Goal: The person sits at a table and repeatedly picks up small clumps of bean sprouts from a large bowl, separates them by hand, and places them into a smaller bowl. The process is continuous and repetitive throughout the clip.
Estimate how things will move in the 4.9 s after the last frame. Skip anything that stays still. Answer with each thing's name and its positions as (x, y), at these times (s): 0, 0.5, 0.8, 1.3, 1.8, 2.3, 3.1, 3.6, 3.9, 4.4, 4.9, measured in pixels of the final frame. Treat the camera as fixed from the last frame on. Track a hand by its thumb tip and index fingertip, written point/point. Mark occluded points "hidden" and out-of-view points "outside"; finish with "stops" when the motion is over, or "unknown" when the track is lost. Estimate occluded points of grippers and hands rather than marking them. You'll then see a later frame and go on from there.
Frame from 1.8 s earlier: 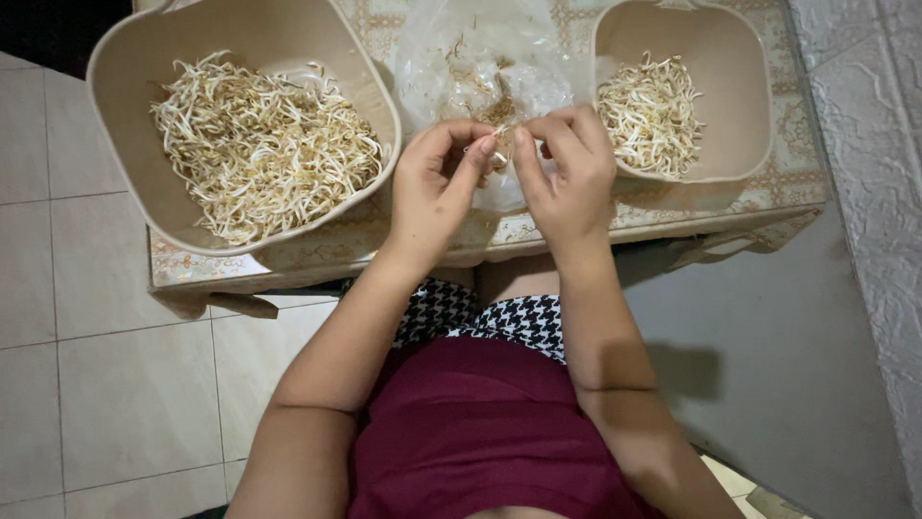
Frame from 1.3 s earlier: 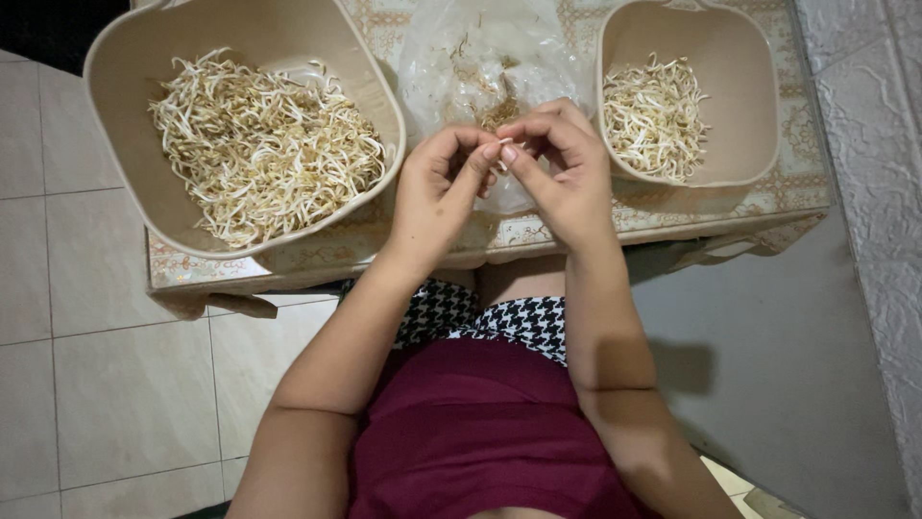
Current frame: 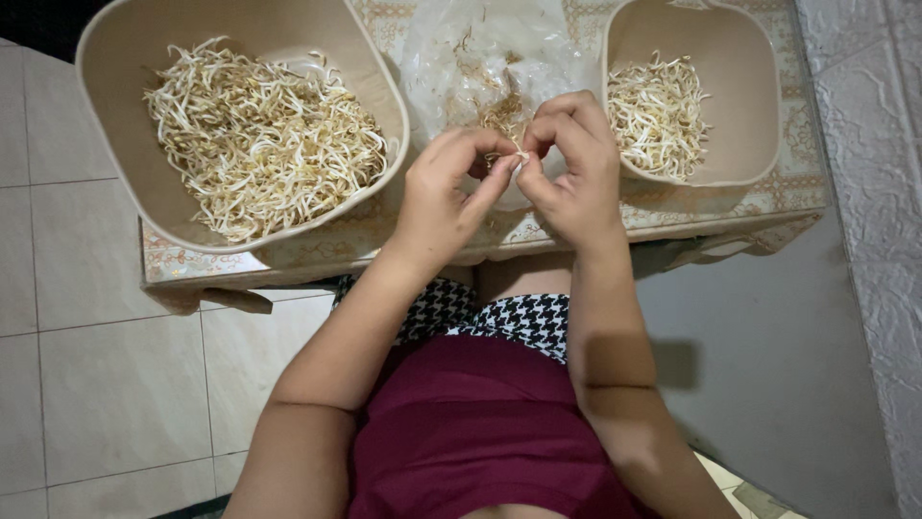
left hand: (510, 163)/(505, 148) (502, 155)/(497, 140) (503, 153)/(501, 135) (510, 166)/(516, 136) (514, 163)/(517, 152) (523, 159)/(530, 151) (602, 132)/(603, 116) (692, 144)/(687, 131) (649, 159)/(658, 133) (293, 180)/(283, 164) (265, 186)/(251, 168)
right hand: (524, 159)/(534, 146) (535, 150)/(526, 110) (529, 141)/(530, 134) (543, 151)/(536, 164) (541, 151)/(551, 134) (526, 165)/(528, 149) (531, 185)/(532, 153) (546, 162)/(551, 128) (547, 159)/(546, 125) (428, 169)/(424, 154) (354, 139)/(329, 123)

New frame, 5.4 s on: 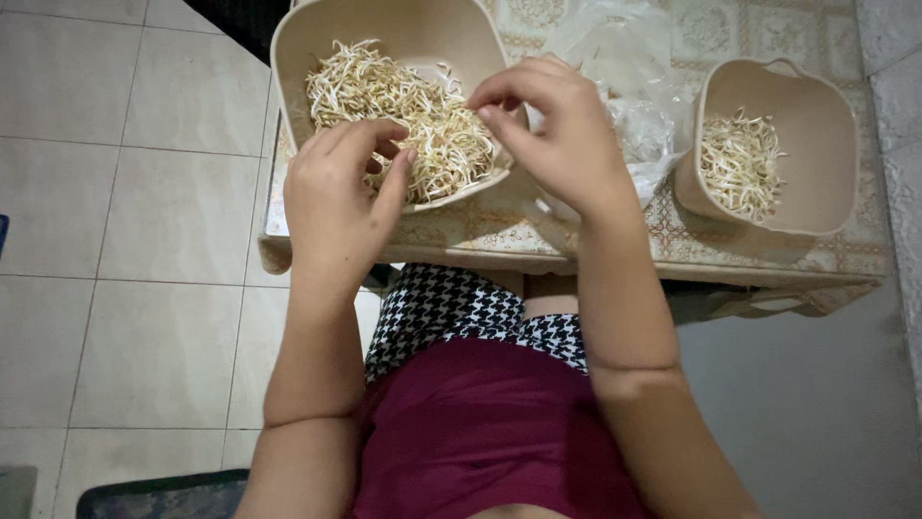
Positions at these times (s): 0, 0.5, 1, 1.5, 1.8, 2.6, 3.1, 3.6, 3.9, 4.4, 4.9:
single bean sprout: (470, 110) (502, 163) (544, 186) (594, 182) hidden hidden hidden hidden hidden hidden hidden
left hand: (409, 153)/(401, 136) (502, 177)/(492, 156) (531, 198)/(532, 180) (589, 188)/(588, 175) (678, 157)/(685, 137) (619, 146)/(631, 124) (470, 147)/(476, 120) (465, 142)/(471, 117) (439, 135)/(438, 120) (432, 152)/(429, 144) (430, 167)/(430, 169)
right hand: (483, 117)/(478, 104) (515, 160)/(506, 146) (557, 200)/(568, 183) (616, 169)/(629, 156) (615, 155)/(628, 135) (609, 162)/(617, 144) (577, 156)/(570, 148) (554, 160)/(550, 150) (548, 166)/(543, 158) (487, 129)/(485, 116) (475, 151)/(466, 137)

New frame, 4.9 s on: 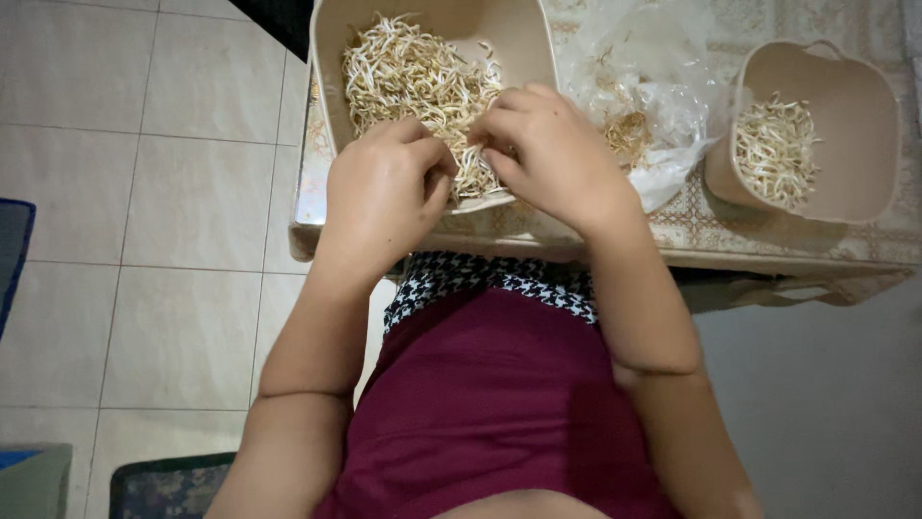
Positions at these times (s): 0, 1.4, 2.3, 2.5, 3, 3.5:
small bunch of bean sprouts: hidden (532, 129) (484, 131) (468, 139) (487, 149) (493, 138)
left hand: (442, 171)/(442, 173) (484, 153)/(485, 104) (476, 141)/(471, 137) (476, 144)/(475, 139) (483, 158)/(482, 149) (489, 142)/(484, 137)
right hand: (490, 154)/(481, 138) (533, 136)/(533, 121) (531, 132)/(532, 121) (528, 121)/(527, 112) (515, 156)/(515, 142) (505, 138)/(515, 129)

